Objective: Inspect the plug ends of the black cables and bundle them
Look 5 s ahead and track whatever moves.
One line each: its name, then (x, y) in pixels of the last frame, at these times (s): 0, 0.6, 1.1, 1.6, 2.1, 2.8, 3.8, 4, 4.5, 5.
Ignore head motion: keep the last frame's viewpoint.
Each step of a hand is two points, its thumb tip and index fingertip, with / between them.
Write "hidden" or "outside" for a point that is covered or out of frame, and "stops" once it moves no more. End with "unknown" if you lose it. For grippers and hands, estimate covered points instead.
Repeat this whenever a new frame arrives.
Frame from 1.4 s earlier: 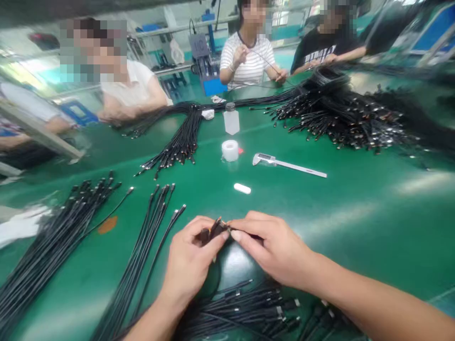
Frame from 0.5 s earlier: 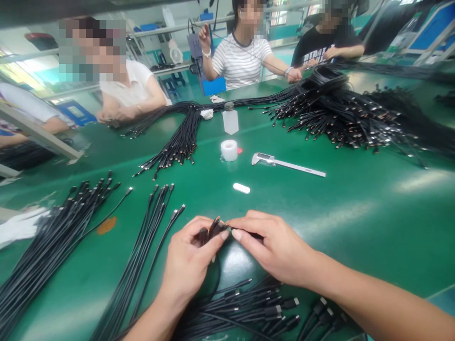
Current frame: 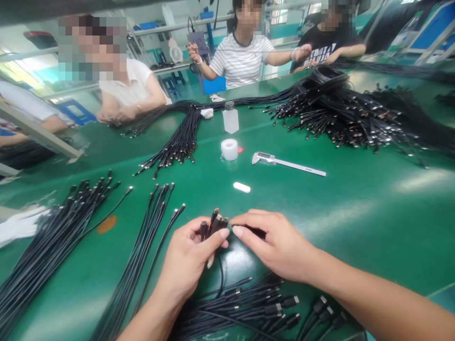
bundle of black cables: (215, 228) (216, 229) (217, 229) (220, 233) (223, 235) (221, 235) (219, 232) (219, 232) (221, 233) (214, 225)
left hand: (228, 228)/(223, 230) (230, 229)/(223, 236) (231, 230)/(224, 236) (235, 237)/(228, 235) (238, 238)/(230, 240) (236, 239)/(226, 242) (234, 236)/(232, 241) (236, 236)/(232, 242) (234, 239)/(228, 236) (227, 224)/(223, 222)
right hand: (238, 230)/(223, 230) (237, 230)/(223, 231) (237, 230)/(223, 230) (236, 227)/(232, 223) (245, 215)/(249, 224) (245, 215)/(247, 225) (232, 239)/(236, 237) (231, 239)/(236, 238) (232, 234)/(236, 237) (236, 229)/(221, 226)

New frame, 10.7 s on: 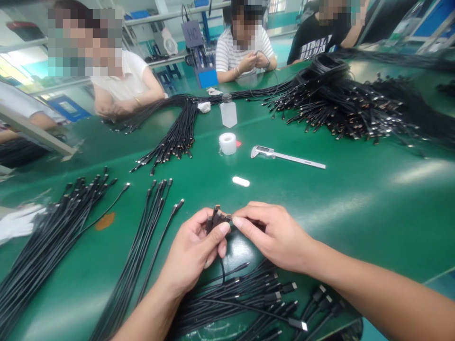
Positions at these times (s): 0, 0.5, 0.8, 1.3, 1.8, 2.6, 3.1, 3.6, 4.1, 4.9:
bundle of black cables: (217, 222) (217, 222) (217, 222) (218, 222) (217, 223) (218, 222) (218, 220) (215, 225) (213, 231) (207, 226)
left hand: (230, 223)/(227, 222) (230, 223)/(226, 223) (231, 223)/(227, 226) (231, 224)/(226, 227) (231, 223)/(226, 225) (233, 227)/(232, 224) (227, 223)/(227, 222) (232, 235)/(223, 223) (237, 244)/(222, 227) (213, 233)/(214, 221)
right hand: (237, 221)/(229, 230) (238, 217)/(231, 224) (238, 219)/(228, 225) (237, 224)/(226, 227) (237, 219)/(230, 222) (235, 220)/(233, 225) (242, 215)/(236, 217) (234, 227)/(227, 223) (226, 234)/(224, 229) (234, 233)/(235, 236)

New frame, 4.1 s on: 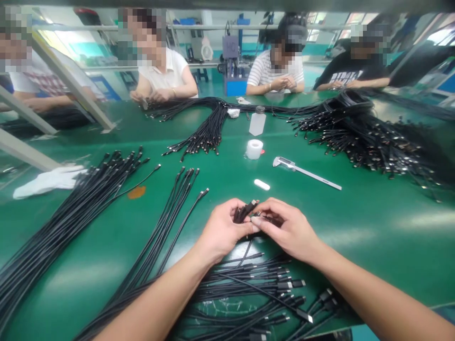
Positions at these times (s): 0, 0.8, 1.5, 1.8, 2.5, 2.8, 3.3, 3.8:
left hand: (266, 229)/(250, 215) (244, 217)/(242, 209) (255, 229)/(246, 212) (258, 234)/(250, 217) (264, 226)/(249, 220) (262, 223)/(249, 218) (258, 219)/(249, 214) (259, 218)/(248, 212)
right hand: (255, 220)/(252, 216) (260, 222)/(259, 225) (259, 217)/(257, 218) (260, 214)/(258, 211) (259, 213)/(259, 214) (260, 214)/(257, 209) stops

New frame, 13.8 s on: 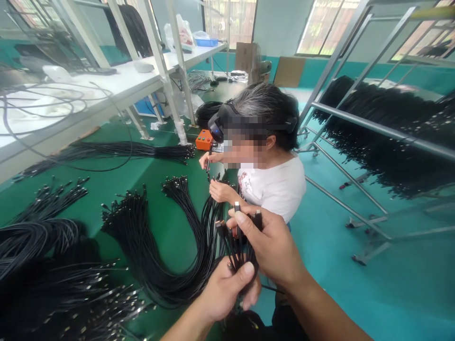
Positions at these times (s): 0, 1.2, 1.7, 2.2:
bundle of black cables: (241, 249) (187, 209) hidden hidden
left hand: (250, 263)/(254, 297) (194, 210)/(193, 206) outside unknown
right hand: (237, 213)/(230, 221) (196, 225)/(196, 212) unknown

